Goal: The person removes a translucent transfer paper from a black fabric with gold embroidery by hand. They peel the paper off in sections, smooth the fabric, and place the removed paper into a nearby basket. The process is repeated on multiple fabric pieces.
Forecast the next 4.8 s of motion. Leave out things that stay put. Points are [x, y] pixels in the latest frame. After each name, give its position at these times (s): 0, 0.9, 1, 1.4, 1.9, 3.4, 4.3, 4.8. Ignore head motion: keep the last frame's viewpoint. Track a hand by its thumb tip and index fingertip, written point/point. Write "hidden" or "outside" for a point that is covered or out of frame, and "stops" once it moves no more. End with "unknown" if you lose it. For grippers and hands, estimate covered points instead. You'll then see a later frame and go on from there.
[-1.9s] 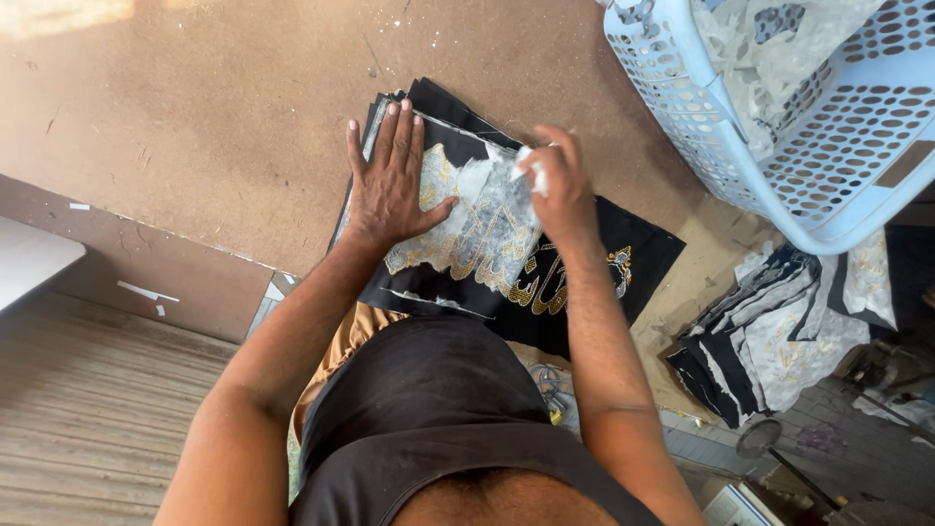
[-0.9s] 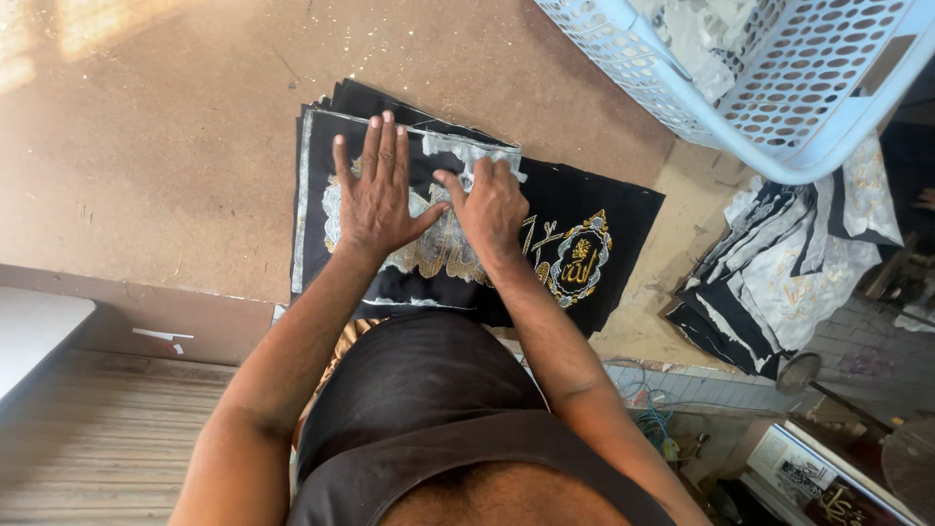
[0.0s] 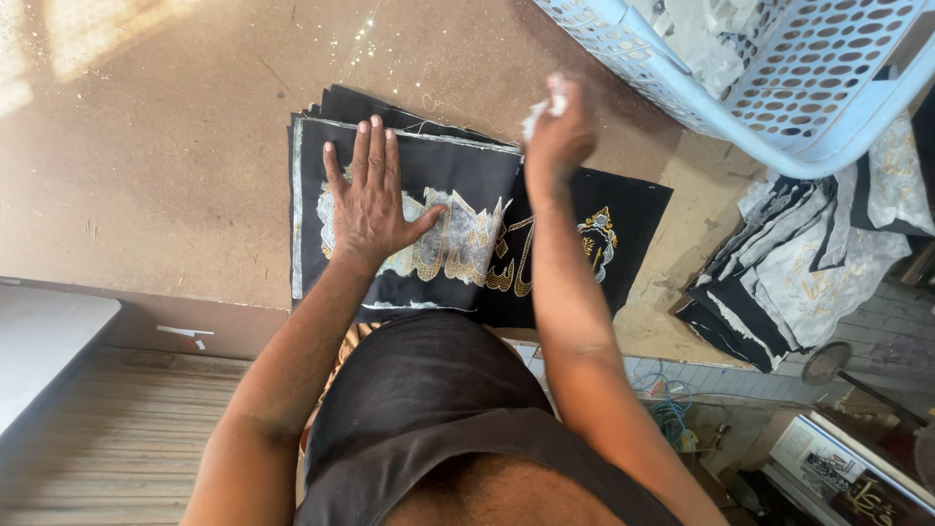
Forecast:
black fabric with gold embroidery: [409, 222] [409, 222] [409, 222] [409, 222] [409, 222] [404, 209] [383, 205] [379, 187]
left hand: [445, 207]/[386, 131] [454, 205]/[396, 133] [455, 205]/[397, 129] [450, 213]/[396, 136] [403, 228]/[380, 181] [382, 278]/[357, 219] [247, 271]/[245, 240] [286, 267]/[276, 252]

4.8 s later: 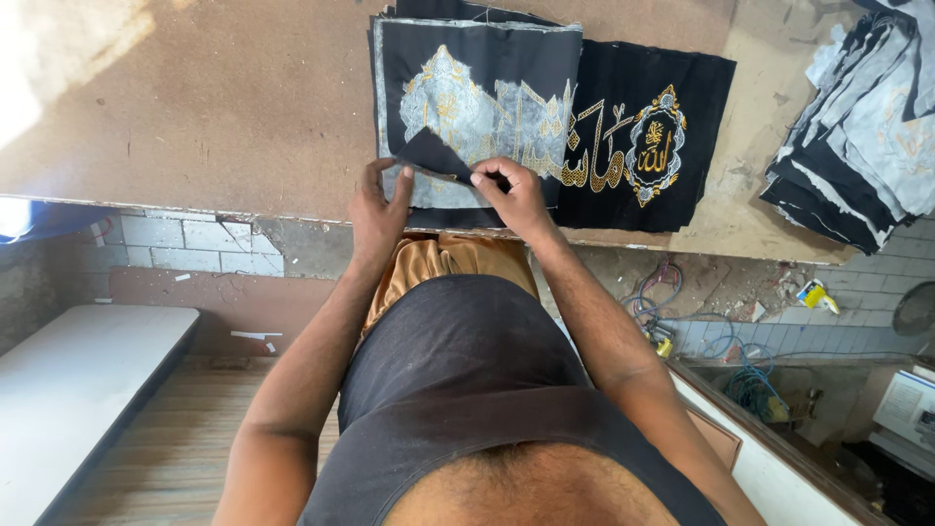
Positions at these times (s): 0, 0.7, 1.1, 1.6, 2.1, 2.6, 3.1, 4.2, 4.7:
black fabric with gold embroidery: [479, 110] [667, 126] [639, 154] [639, 132] stops
black fabric with gold embroidery: hidden [488, 131] [476, 132] [465, 126] stops
translucent transfer paper piece: hidden [436, 208] [436, 208] [436, 208] [402, 196] [475, 159] [445, 208] [495, 184] [517, 210]
left hand: [407, 177]/[393, 171] [448, 180]/[436, 167] [449, 185]/[432, 173] [407, 185]/[401, 170] [387, 211]/[350, 165] [394, 214]/[356, 164] [409, 201]/[398, 155] [474, 185]/[467, 129] [484, 171]/[467, 129]
right hand: [474, 184]/[475, 176] [755, 158]/[736, 158] [717, 212]/[709, 216] [483, 208]/[502, 170] [394, 205]/[404, 186] [466, 128]/[473, 119] [420, 211]/[430, 212] [489, 202]/[508, 205] [492, 214]/[525, 216]

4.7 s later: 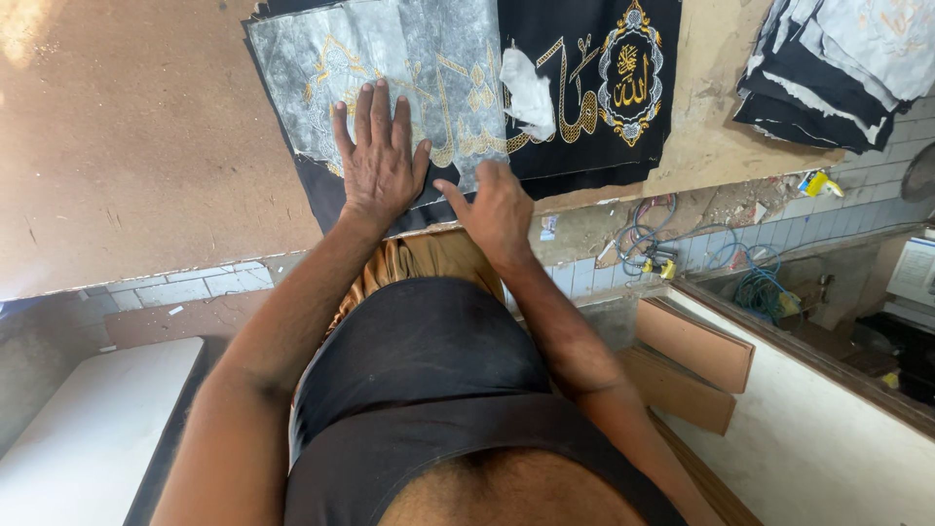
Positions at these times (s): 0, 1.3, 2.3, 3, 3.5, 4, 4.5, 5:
translucent transfer paper piece: [479, 169] [537, 104] hidden hidden hidden hidden hidden hidden
translucent transfer paper piece: [280, 41] [280, 41] [280, 41] [319, 11] [311, 6] outside outside outside
left hand: [427, 142]/[397, 98] [426, 139]/[421, 90] [384, 167]/[362, 156] [365, 177]/[340, 166] [361, 176]/[337, 165] [360, 178]/[336, 163] [359, 176]/[335, 162] [350, 174]/[326, 160]
right hand: [445, 187]/[482, 182] [535, 89]/[539, 74] outside [287, 22]/[304, 19] [267, 17]/[271, 14] [271, 31]/[277, 42] outside outside

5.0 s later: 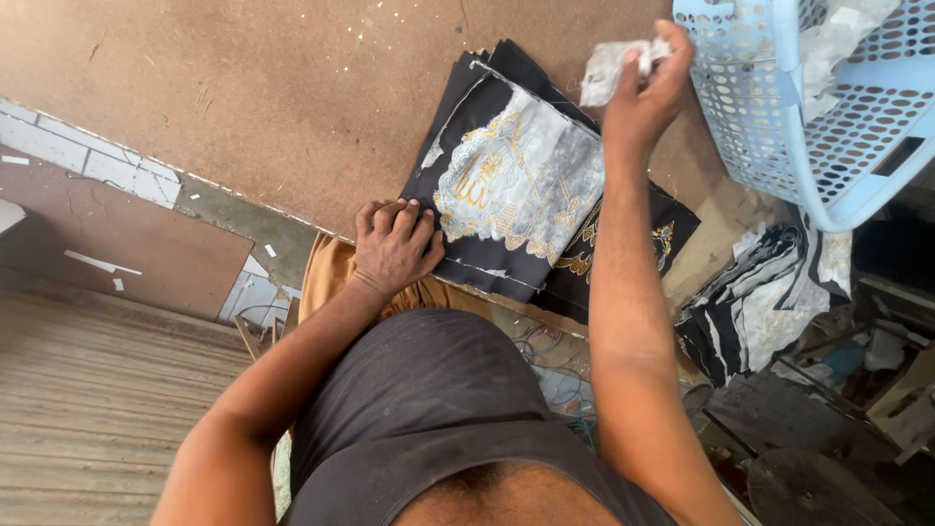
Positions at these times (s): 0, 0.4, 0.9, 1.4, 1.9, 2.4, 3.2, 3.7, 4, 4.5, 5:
translucent transfer paper piece: [562, 139] [530, 129] [582, 152] [555, 137] [632, 199] [686, 204] hidden hidden hidden hidden hidden
left hand: [439, 232]/[429, 210] [530, 174]/[492, 90] [531, 180]/[523, 97] [543, 183]/[521, 97] [539, 178]/[518, 94] [542, 179]/[520, 96] [499, 171]/[466, 117] [459, 221]/[403, 177] [462, 225]/[405, 179] [436, 204]/[421, 188] [465, 211]/[458, 207]
right hand: [638, 60]/[661, 36] [514, 130]/[528, 113] [609, 143]/[617, 138] [548, 168]/[570, 160] [656, 187]/[681, 179] [695, 204]/[714, 204] [727, 131]/[764, 117] [446, 158]/[441, 156] [459, 82]/[461, 88] [823, 134]/[900, 113] [480, 275]/[516, 225]

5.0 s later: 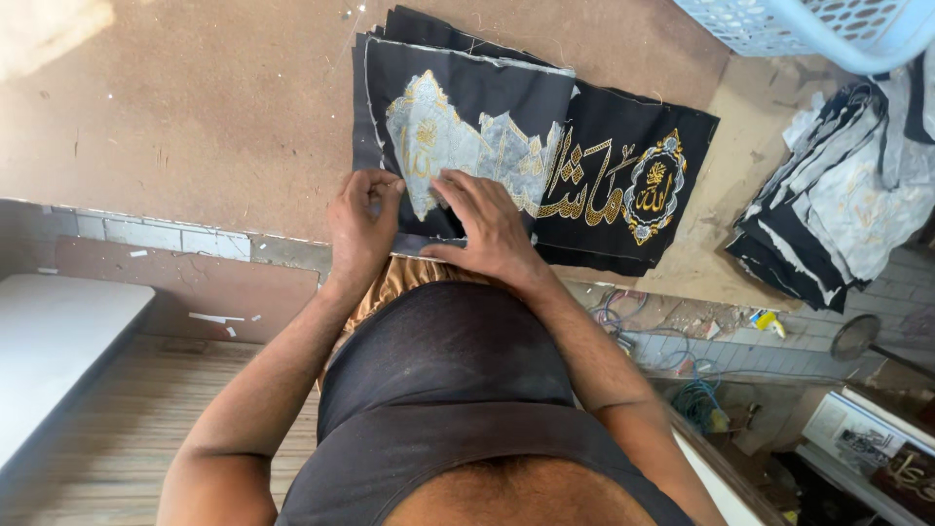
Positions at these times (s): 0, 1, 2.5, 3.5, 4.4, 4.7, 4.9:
black fabric with gold embroidery: [465, 146] [677, 166] stops
translucent transfer paper piece: hidden [540, 86] [478, 57] [600, 73] [604, 103] [760, 70] [629, 122]
left hand: [397, 185]/[390, 183] [457, 230]/[432, 163] [459, 150]/[395, 92] [535, 116]/[461, 31] [539, 105]/[456, 32] stops
right hand: [430, 244]/[443, 180] [627, 222]/[671, 217] [467, 49]/[486, 43] [613, 65]/[632, 48] [593, 109]/[617, 101] [756, 58]/[770, 59] [612, 122]/[619, 97]

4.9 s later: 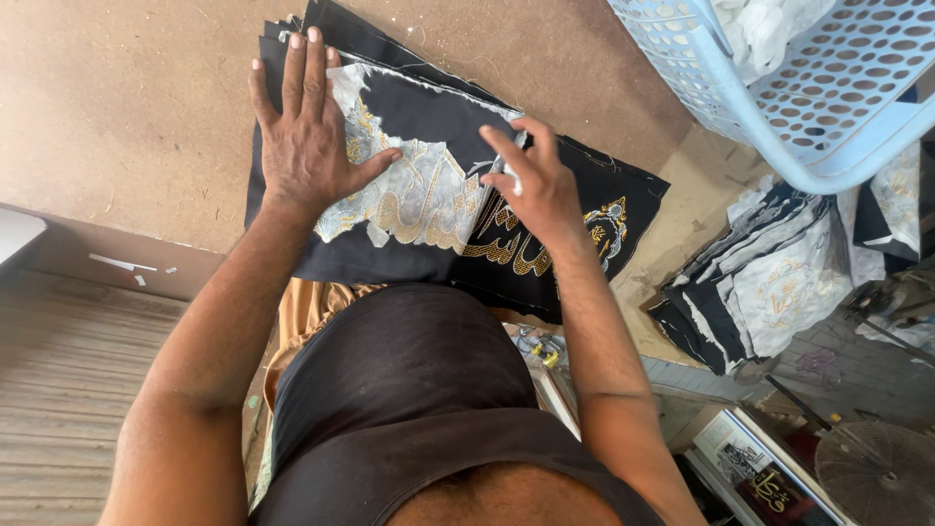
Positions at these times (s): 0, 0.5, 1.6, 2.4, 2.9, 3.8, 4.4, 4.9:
translucent transfer paper piece: [514, 172] [532, 158] hidden hidden hidden hidden hidden hidden
left hand: [400, 151]/[324, 55] [403, 148]/[325, 55] [402, 153]/[291, 44] [404, 151]/[303, 51] [395, 155]/[328, 53] [394, 150]/[370, 67] [384, 127]/[361, 65] [364, 126]/[356, 74]
right hand: [491, 174]/[499, 151] [517, 157]/[528, 150] outside [369, 136]/[387, 118] [492, 102]/[503, 92] [588, 92]/[587, 96] [458, 159]/[478, 125] [606, 141]/[606, 153]

